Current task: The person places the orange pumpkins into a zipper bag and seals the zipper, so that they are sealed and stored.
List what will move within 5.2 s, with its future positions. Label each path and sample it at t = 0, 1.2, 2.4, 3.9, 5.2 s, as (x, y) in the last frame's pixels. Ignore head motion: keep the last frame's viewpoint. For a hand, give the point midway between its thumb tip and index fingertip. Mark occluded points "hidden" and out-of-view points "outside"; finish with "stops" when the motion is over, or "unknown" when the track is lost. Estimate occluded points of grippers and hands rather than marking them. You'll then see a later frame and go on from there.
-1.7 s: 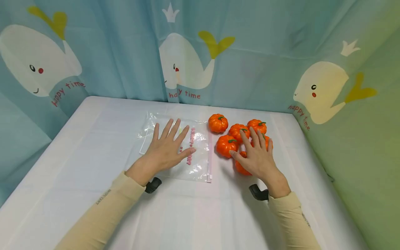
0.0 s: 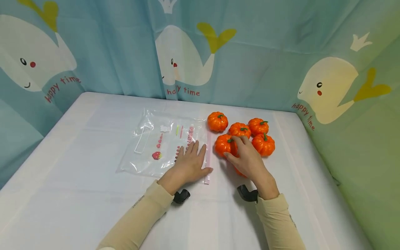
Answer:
clear zipper bag: (168, 147) (160, 151) (158, 151) (157, 152) (156, 147)
small orange pumpkin: (226, 146) (224, 148) (224, 148) (219, 147) (207, 155)
left hand: (208, 157) (199, 159) (195, 157) (193, 160) (192, 156)
right hand: (229, 146) (225, 149) (225, 149) (218, 148) (203, 155)

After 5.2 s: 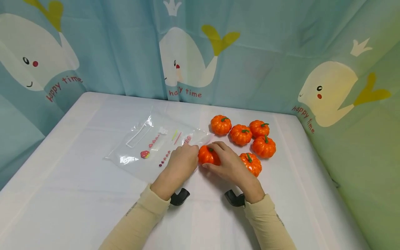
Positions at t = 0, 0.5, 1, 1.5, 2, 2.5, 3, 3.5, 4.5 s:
clear zipper bag: (159, 148) (160, 148) (165, 148) (166, 153) (169, 149) stops
small orange pumpkin: (209, 156) (209, 155) (205, 154) (204, 151) (203, 150) hidden hidden hidden hidden
left hand: (194, 157) (190, 160) (192, 154) (194, 155) (195, 154) (197, 151) (196, 149) stops
right hand: (205, 156) (206, 155) (206, 152) (205, 152) (206, 150) (202, 152) (204, 153) (224, 146) (242, 160)

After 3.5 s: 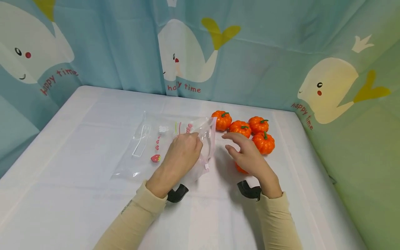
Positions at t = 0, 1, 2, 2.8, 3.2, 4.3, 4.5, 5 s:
small orange pumpkin: (246, 162) (244, 160) (226, 147) (215, 146) (211, 147) (198, 149) (193, 147) (182, 143)
right hand: (224, 143) (241, 157) (226, 146) (216, 146) (211, 148) (205, 150) (203, 151) (206, 151)

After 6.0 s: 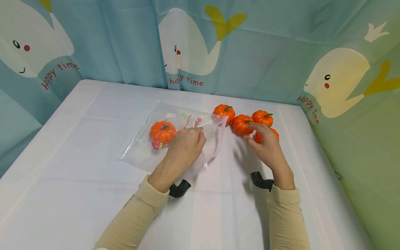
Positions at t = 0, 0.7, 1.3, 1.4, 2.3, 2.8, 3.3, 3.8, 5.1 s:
small orange pumpkin: (267, 138) (265, 137) (264, 137) (264, 137) (259, 131) (247, 132) (240, 134) (223, 140) (203, 147)
right hand: (248, 132) (266, 131) (266, 135) (266, 136) (259, 130) (247, 131) (239, 133) (221, 140) (206, 148)

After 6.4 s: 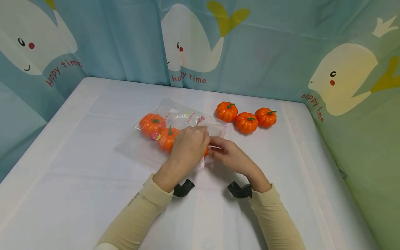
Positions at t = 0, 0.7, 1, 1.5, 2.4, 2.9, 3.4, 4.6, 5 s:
small orange pumpkin: (246, 123) (246, 123) (246, 123) (245, 123) (241, 128) (239, 127) (236, 129) (220, 130) (217, 132)
left hand: (203, 138) (201, 138) (200, 139) (193, 136) (200, 133) (200, 127) (201, 127) (207, 134) (208, 130)
right hand: (206, 147) (223, 145) (232, 137) (246, 124) (244, 129) (242, 128) (239, 129) (224, 133) (222, 135)

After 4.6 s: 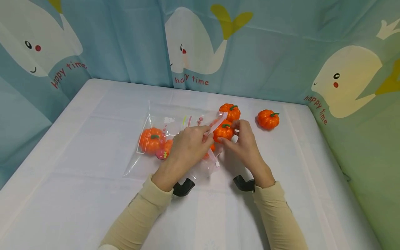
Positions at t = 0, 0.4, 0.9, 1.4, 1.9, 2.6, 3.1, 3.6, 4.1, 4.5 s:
small orange pumpkin: (223, 132) (220, 134) (215, 138) (211, 134) (199, 130) stops
right hand: (226, 134) (225, 136) (221, 139) (218, 141) (213, 145) (234, 136) (254, 124) (268, 115) stops

